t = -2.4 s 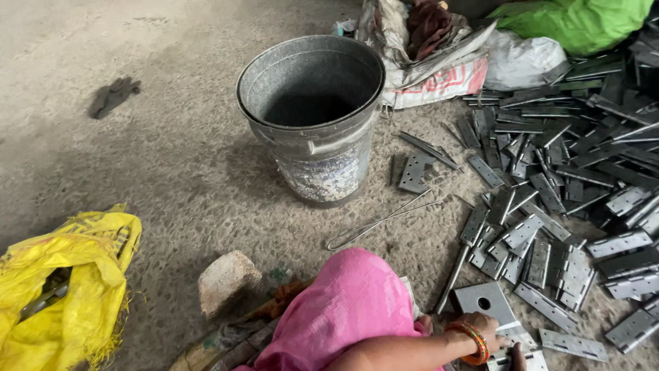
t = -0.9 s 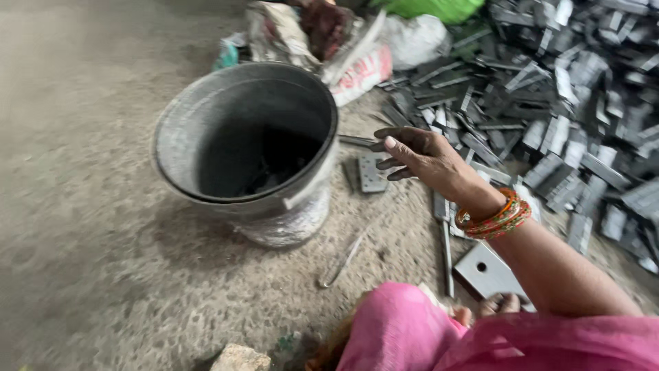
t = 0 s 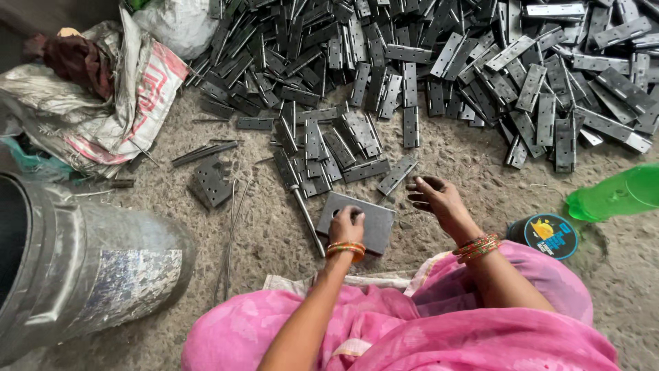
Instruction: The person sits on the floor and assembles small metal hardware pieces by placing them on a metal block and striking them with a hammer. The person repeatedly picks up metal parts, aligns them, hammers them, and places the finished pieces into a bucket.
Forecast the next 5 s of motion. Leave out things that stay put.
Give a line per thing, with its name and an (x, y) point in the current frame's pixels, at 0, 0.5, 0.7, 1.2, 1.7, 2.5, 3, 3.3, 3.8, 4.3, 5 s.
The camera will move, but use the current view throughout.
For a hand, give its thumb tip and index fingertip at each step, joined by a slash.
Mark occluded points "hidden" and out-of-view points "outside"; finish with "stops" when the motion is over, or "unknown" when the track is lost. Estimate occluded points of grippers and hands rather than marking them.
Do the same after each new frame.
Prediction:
steel hinge: (366, 170) (355, 174) (350, 177) (332, 130) (368, 208) (381, 208) (376, 206) (387, 209) (377, 212) (374, 218) (374, 220)
left hand: (363, 213)/(359, 210) (385, 167)/(388, 156) (379, 175)/(379, 174) (325, 158)/(317, 154) (367, 229)/(358, 225) (371, 219)/(374, 222) (367, 223)/(364, 225) (374, 228)/(371, 223) (368, 233)/(371, 226) (366, 238)/(368, 230) (378, 207)/(372, 194)
right hand: (420, 180)/(413, 181) (415, 171)/(412, 166) (412, 171)/(410, 165) (403, 178)/(402, 173) (378, 210)/(378, 213) (379, 203)/(378, 200) (379, 208)/(374, 209) (382, 213)/(380, 208) (378, 216)/(378, 215) (377, 219)/(375, 212) (425, 176)/(424, 166)

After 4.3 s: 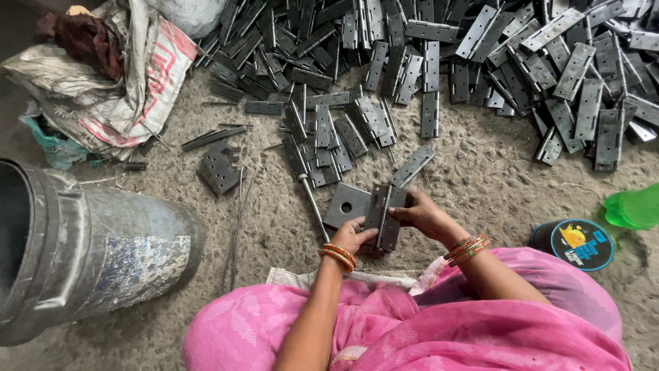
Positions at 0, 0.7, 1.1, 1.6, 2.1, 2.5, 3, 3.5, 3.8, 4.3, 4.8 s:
steel hinge: (412, 167) (412, 167) (421, 164) (385, 140) (325, 165) (349, 193) (384, 201) (343, 205) (379, 212) stops
left hand: (377, 230)/(380, 221) (391, 198)/(386, 184) (404, 180)/(404, 169) (390, 149)/(388, 148) (331, 174)/(318, 163) (349, 209)/(341, 200) (374, 206)/(376, 206) (348, 216)/(344, 217) (387, 239)/(371, 219) (351, 202)/(345, 200) (331, 149)/(316, 139)
right hand: (389, 212)/(387, 204) (445, 168)/(445, 156) (442, 165)/(444, 152) (438, 166)/(439, 153) (400, 196)/(400, 185) (394, 201)/(393, 191) (391, 196)/(386, 194) (394, 204)/(396, 194) (394, 212)/(394, 202) (398, 204)/(400, 191) (398, 202)/(399, 189)

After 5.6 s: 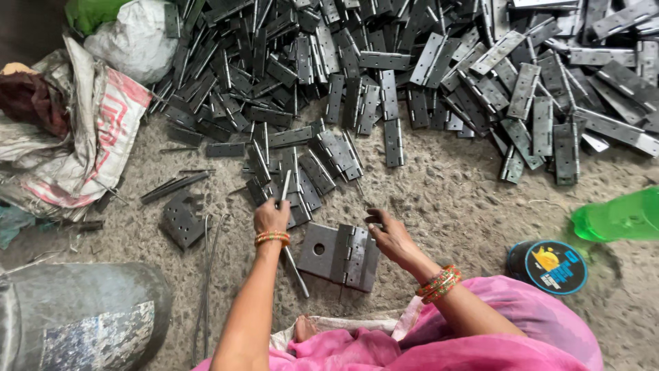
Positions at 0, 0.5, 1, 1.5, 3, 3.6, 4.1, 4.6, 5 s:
steel hinge: (282, 191) (270, 202) (320, 240) (372, 236) (333, 243) (344, 255) stops
steel hinge: hidden hidden hidden hidden hidden hidden hidden (287, 188) (303, 199)
left hand: (286, 195)/(278, 198) (281, 198)/(277, 190) (312, 252)/(311, 245) (368, 248)/(358, 238) (333, 247)/(332, 247) (305, 189)/(291, 181) (294, 188)/(280, 178) (289, 200)/(278, 187) (302, 219)/(288, 200)
right hand: (372, 228)/(371, 212) (377, 227)/(376, 216) (377, 225)/(376, 216) (363, 229)/(365, 227) (370, 239)/(370, 224) (375, 247)/(376, 228) (376, 244)/(379, 227) (374, 237)/(377, 220) (375, 237)/(379, 219)

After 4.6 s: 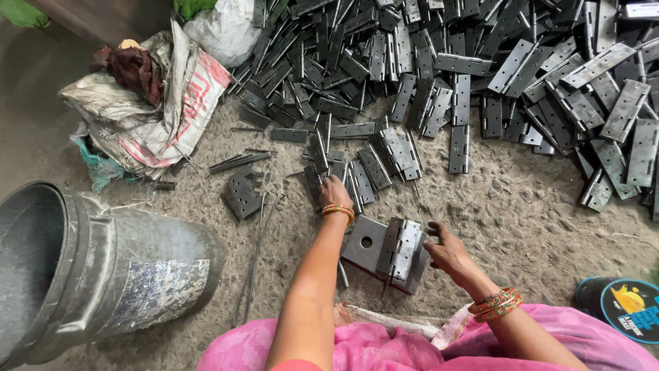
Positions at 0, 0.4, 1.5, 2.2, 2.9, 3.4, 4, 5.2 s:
steel hinge: (341, 180) (355, 194) (325, 185) (349, 218) (350, 196) (389, 201) (404, 219) (410, 237)
left hand: (341, 192)/(333, 178) (351, 213)/(340, 191) (327, 199)/(312, 181) (350, 229)/(346, 233) (355, 229)/(352, 214) (379, 229)/(373, 218) (428, 233)/(415, 229) (381, 238)/(377, 223)
right hand: (423, 242)/(428, 226) (425, 242)/(430, 225) (425, 230)/(430, 214) (427, 233)/(432, 217) (430, 226)/(431, 210) (404, 203)/(396, 203) (433, 203)/(416, 203) (452, 230)/(452, 230)

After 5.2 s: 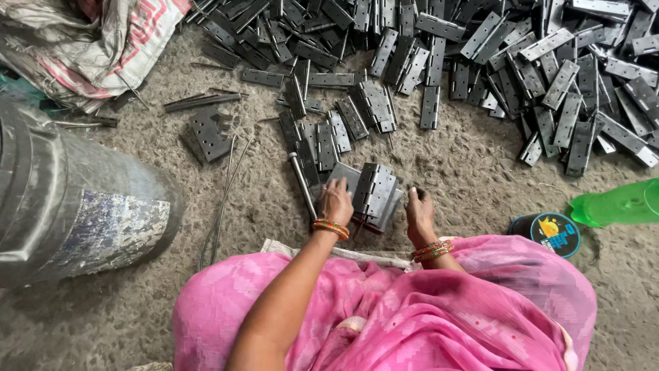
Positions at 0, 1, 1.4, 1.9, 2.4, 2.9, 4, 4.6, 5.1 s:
metal rod hammer: (304, 188) (304, 188) (304, 188) (304, 188) (298, 173) (297, 181) (385, 180) (394, 191) (166, 228)
steel hinge: (375, 192) (395, 206) (386, 197) (380, 194) (384, 187) (377, 190) (373, 189) (378, 188) (374, 184)
left hand: (347, 192)/(344, 177) (380, 221)/(372, 198) (383, 216)/(370, 192) (368, 199)/(370, 178) (318, 189)/(309, 178) (306, 204)/(297, 198) (356, 199)/(355, 185) (373, 211)/(368, 196) (284, 225)/(273, 188)
right hand: (413, 185)/(411, 187) (386, 203)/(402, 208) (382, 200)/(386, 193) (373, 203)/(378, 181) (371, 195)/(372, 178) (364, 197)/(365, 178) (360, 194)/(362, 176) (365, 196)/(365, 177) (362, 191)/(364, 174)

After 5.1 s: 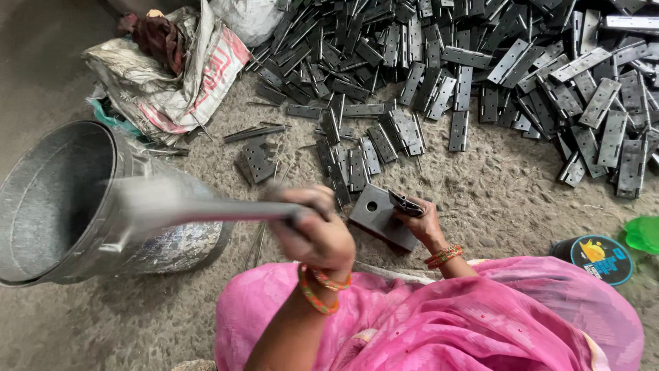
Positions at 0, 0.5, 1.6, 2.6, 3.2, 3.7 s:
metal rod hammer: (211, 209) (338, 99) (405, 198) (374, 190) (340, 197) (369, 186)
left hand: (304, 225)/(296, 195) (338, 170)/(331, 148) (393, 223)/(388, 205) (367, 223)/(361, 214) (342, 217)/(342, 215) (365, 215)/(368, 209)

